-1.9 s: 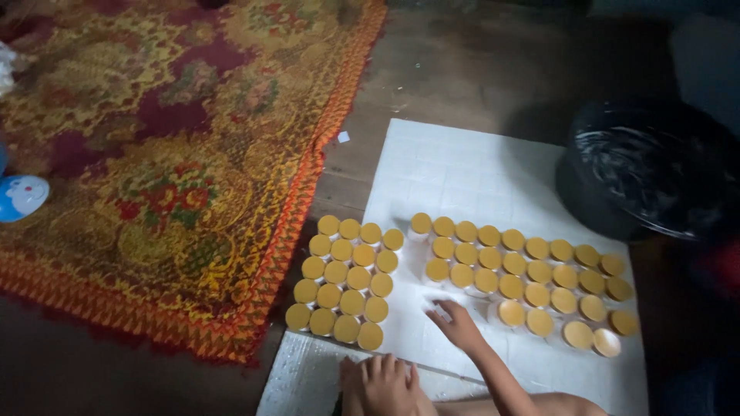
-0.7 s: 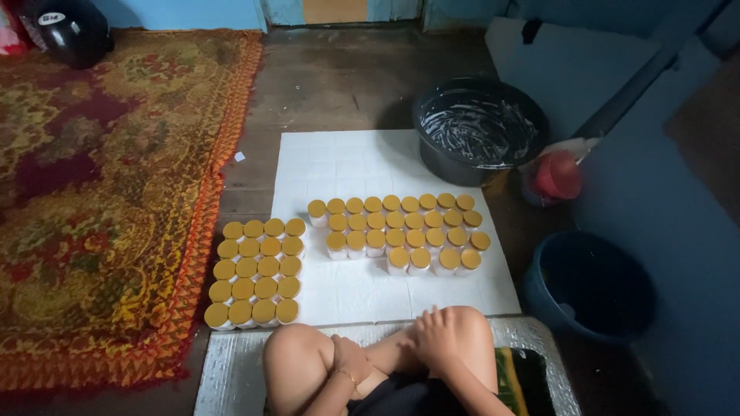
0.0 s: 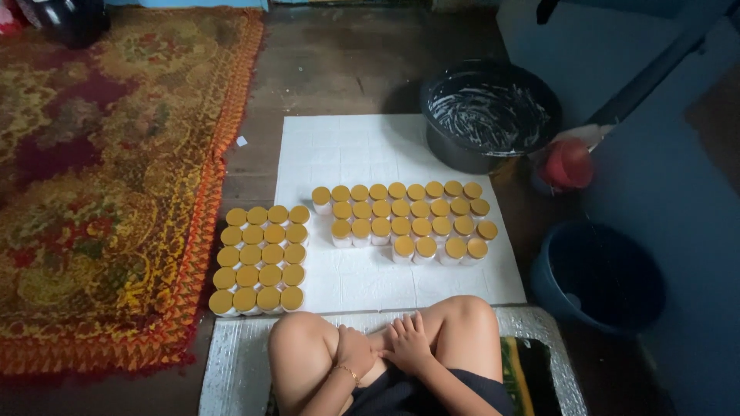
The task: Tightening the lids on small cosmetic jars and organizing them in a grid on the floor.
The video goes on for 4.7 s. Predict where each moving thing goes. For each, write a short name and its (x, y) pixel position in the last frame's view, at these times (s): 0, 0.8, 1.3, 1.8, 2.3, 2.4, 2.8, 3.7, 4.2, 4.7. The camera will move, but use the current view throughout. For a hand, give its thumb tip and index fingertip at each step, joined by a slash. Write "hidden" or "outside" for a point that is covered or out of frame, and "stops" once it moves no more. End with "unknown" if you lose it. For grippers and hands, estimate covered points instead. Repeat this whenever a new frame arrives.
small white jar with gold lid: (404, 250) (404, 250) (404, 250) (404, 250) (404, 250) (404, 250) (404, 250) (399, 246) (399, 251) (400, 270)
left hand: (373, 346)/(356, 351) (411, 322)/(408, 321) unknown
right hand: (377, 350)/(392, 321) (388, 340)/(388, 325) (376, 350)/(389, 319) (378, 349)/(390, 319) (377, 350)/(390, 321) (376, 353)/(389, 322) (378, 351)/(390, 321) (385, 258)/(399, 232) (390, 262)/(397, 247) (395, 278)/(396, 270)

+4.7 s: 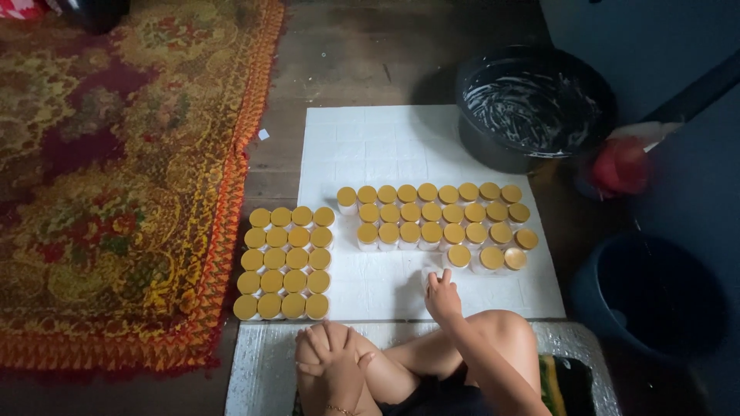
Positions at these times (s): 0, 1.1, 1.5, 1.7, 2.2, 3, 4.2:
small white jar with gold lid: (435, 280) (432, 341) (430, 379) (423, 387) (418, 382) (418, 394) (431, 386)
left hand: (372, 353)/(351, 328) (402, 331)/(386, 320) (409, 334)/(416, 336) (409, 335)/(416, 350) (402, 334)/(414, 340) (407, 364)/(413, 388) (399, 325)/(421, 335)
right hand: (430, 290)/(431, 281) (418, 328)/(430, 318) (416, 363)/(428, 339) (400, 372)/(418, 349) (404, 356)/(414, 340) (399, 366)/(408, 368) (411, 376)/(411, 333)

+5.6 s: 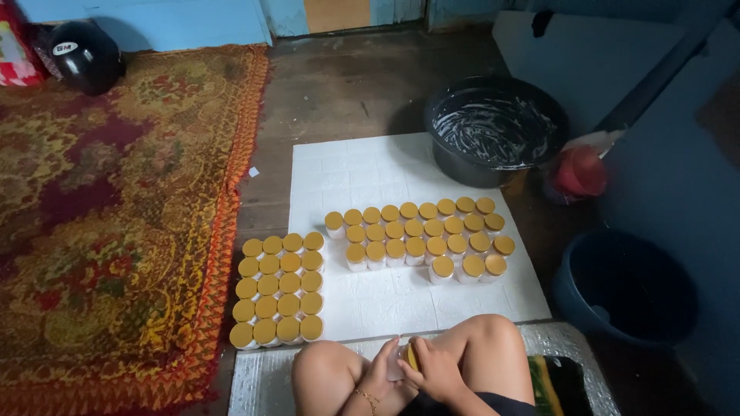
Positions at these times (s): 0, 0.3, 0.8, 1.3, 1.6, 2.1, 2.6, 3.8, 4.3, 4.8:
left hand: (393, 339)/(407, 350) (390, 342)/(402, 340) (393, 337)/(417, 353) (397, 340)/(416, 357) stops
right hand: (402, 363)/(414, 343) (406, 349)/(416, 345) (414, 375)/(406, 342) (403, 366)/(411, 344) stops

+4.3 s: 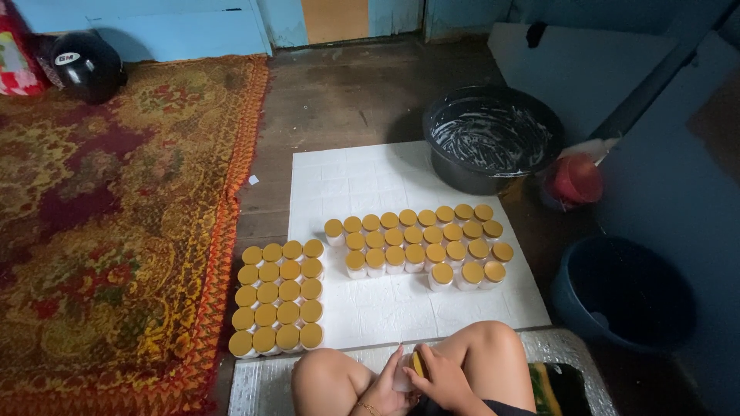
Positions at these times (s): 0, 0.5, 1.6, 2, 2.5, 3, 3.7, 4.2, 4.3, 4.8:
small white jar with gold lid: (409, 369) (409, 368) (406, 351) (419, 351) (424, 341) (428, 346) (432, 360) stops
left hand: (400, 349)/(419, 363) (401, 349)/(417, 366) (415, 344)/(401, 336) (391, 336)/(407, 323) (434, 367)/(415, 320) (447, 388)/(435, 326) (444, 383)/(436, 348) (448, 370)/(423, 331) (455, 387)/(431, 338) (436, 376)/(419, 334)
right hand: (408, 372)/(419, 354) (408, 372)/(419, 350) (430, 340)/(424, 344) (429, 366)/(435, 324) (454, 327)/(435, 320) (457, 321)/(427, 326) (458, 337)/(432, 335) (462, 350)/(450, 328) (466, 340)/(442, 329) (452, 370)/(457, 334)

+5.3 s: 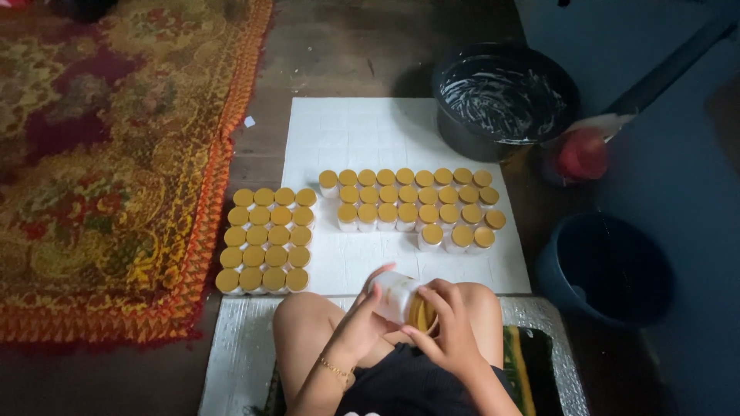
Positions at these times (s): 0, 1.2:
small white jar with gold lid: (404, 300) (414, 316)
left hand: (375, 285)/(391, 265) (425, 329)/(412, 305)
right hand: (402, 329)/(421, 288) (443, 301)/(421, 297)

